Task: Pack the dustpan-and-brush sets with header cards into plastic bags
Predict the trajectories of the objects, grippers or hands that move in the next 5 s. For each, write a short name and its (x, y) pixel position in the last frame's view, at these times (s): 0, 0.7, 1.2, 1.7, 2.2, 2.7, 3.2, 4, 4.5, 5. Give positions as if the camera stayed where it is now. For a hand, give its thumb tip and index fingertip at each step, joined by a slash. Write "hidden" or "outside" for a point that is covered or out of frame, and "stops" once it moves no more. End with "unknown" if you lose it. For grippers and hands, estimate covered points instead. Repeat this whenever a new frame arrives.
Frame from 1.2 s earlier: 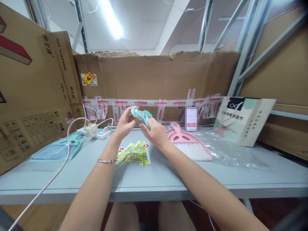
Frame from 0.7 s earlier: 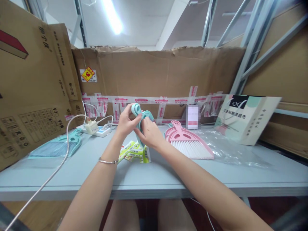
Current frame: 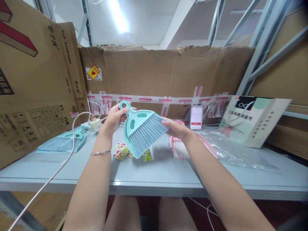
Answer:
teal dustpan-and-brush set: (142, 130) (145, 141) (145, 139) (144, 140) (144, 138) (147, 137) (154, 124) (154, 125) hidden hidden
green-and-yellow header card: hidden hidden hidden hidden hidden hidden hidden hidden (142, 122) (152, 126)
left hand: (130, 108)/(131, 105) (142, 123)/(142, 122) (147, 126)/(144, 128) (146, 130)/(144, 130) (145, 127)/(144, 128) (145, 119)/(143, 126) (135, 135)/(131, 132) (127, 115)/(132, 116) (152, 132)/(163, 127) (154, 131)/(157, 128)
right hand: (160, 118)/(151, 121) (147, 128)/(149, 133) (151, 124)/(150, 130) (148, 128)/(147, 131) (148, 128)/(147, 130) (150, 127)/(150, 128) (161, 120)/(158, 120) (161, 120)/(161, 120) unknown

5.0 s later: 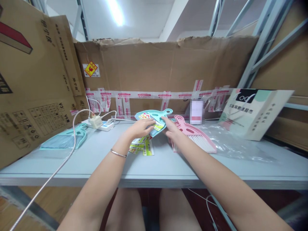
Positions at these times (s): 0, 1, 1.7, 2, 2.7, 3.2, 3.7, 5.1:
teal dustpan-and-brush set: hidden (151, 121) (151, 119) (150, 119) (148, 120) (149, 119) (150, 120) (132, 127)
green-and-yellow header card: (151, 122) (149, 123) (148, 120) (146, 121) (144, 120) (144, 120) (145, 121) (127, 128)
left hand: (153, 126)/(156, 123) (150, 122)/(152, 124) (147, 118)/(147, 117) (147, 119)/(146, 117) (141, 118)/(140, 116) (140, 117)/(139, 115) (142, 117)/(140, 114) (122, 123)/(118, 123)

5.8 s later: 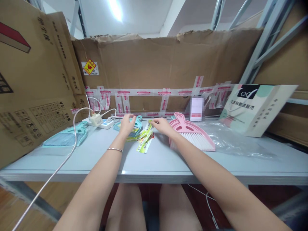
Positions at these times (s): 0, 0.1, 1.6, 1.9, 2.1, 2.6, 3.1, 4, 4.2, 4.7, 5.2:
pink dustpan-and-brush set: (191, 133) (191, 133) (184, 134) (173, 128) (169, 125) (157, 133) (154, 131) (161, 136) (157, 133) (154, 132) (129, 121)
green-and-yellow header card: (147, 133) (150, 128) (145, 118) (138, 115) (139, 112) (149, 140) (141, 169) (158, 130) (155, 139) (147, 133) (125, 120)
left hand: (136, 118)/(135, 117) (144, 121)/(145, 122) (143, 119)/(143, 123) (138, 117)/(138, 117) (136, 116)/(140, 116) (150, 129)/(148, 131) (144, 111)/(145, 113) (149, 135)/(159, 134) (150, 142)/(157, 141) (144, 137)/(147, 137) (121, 124)/(124, 125)
right hand: (151, 122)/(153, 128) (154, 116)/(154, 121) (180, 129)/(187, 127) unknown

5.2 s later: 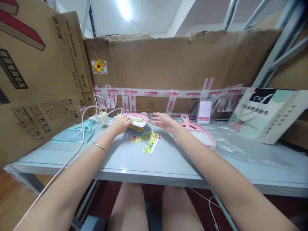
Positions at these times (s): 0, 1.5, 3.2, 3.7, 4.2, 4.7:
pink dustpan-and-brush set: (197, 132) (190, 133) (164, 126) (158, 129) (137, 123) (136, 124)
teal dustpan-and-brush set: hidden hidden (200, 133) (200, 133) (200, 133) (185, 132)
green-and-yellow header card: (133, 119) (132, 125) (132, 125) (132, 125) hidden hidden
green-and-yellow header card: (140, 137) (149, 134) (162, 125) (155, 126) (134, 121) (134, 129)
left hand: (128, 123)/(131, 124) (154, 136)/(155, 129) (172, 140)/(176, 128) (148, 134)/(156, 131) (130, 129)/(137, 124) (135, 133)/(138, 123)
right hand: (153, 114)/(152, 114) (189, 126)/(195, 126) (169, 121)/(169, 122) (163, 120)/(160, 122) (182, 112)/(180, 113) (188, 125)/(193, 123)

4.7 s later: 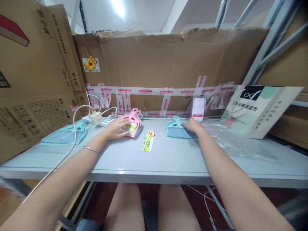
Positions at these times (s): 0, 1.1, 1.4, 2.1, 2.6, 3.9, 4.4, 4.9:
teal dustpan-and-brush set: (180, 130) (174, 120) (164, 119) (158, 121) (156, 120) (186, 97) (190, 96) (179, 107)
green-and-yellow header card: (127, 128) (121, 134) stops
green-and-yellow header card: (148, 141) (150, 140) (161, 122) (155, 124) (154, 122) (183, 97) (187, 96) (179, 108)
clear plastic bag: hidden hidden hidden hidden hidden (214, 140) (151, 111) (142, 112)
left hand: (130, 133)/(132, 123) (150, 137)/(148, 133) (155, 120)/(153, 117) (154, 120)/(134, 108) unknown
right hand: (183, 123)/(188, 121) (179, 112)/(181, 117) (171, 111)/(171, 116) (164, 115)/(164, 116) (155, 123)/(156, 116) (185, 101)/(186, 95) (188, 101)/(192, 95) (179, 111)/(181, 106)

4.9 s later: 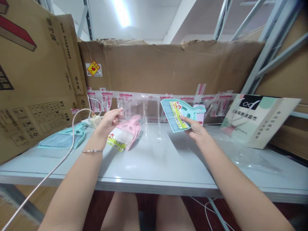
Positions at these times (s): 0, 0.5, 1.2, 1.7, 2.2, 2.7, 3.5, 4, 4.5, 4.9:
teal dustpan-and-brush set: (179, 114) (171, 124) (172, 123) (176, 117) (174, 120) (180, 124) (177, 168) (170, 149) (165, 143) (166, 140)
green-and-yellow header card: (179, 115) (170, 125) (171, 123) (176, 117) (174, 120) (182, 124) (177, 162) (168, 144) (164, 138) (165, 137)
clear plastic bag: (142, 117) (134, 143) (132, 137) (135, 110) (153, 141) (149, 130) (163, 134) (159, 134) (157, 125) (159, 129)
left hand: (124, 109)/(123, 113) (126, 119)/(124, 117) (148, 142)/(154, 129) (128, 110)/(121, 91) (134, 134)/(142, 126) (139, 124)/(139, 126) (152, 137)/(153, 140) (152, 140)/(154, 142) (151, 134)/(152, 136) (153, 135)/(155, 138)
right hand: (179, 118)/(181, 113) (171, 126)/(173, 121) (172, 125)/(174, 120) (176, 119)/(179, 116) (175, 121)/(176, 118) (182, 125)/(178, 120) (179, 161)/(174, 156) (185, 140)/(181, 139) (169, 147)/(171, 140) (169, 146)/(172, 140)

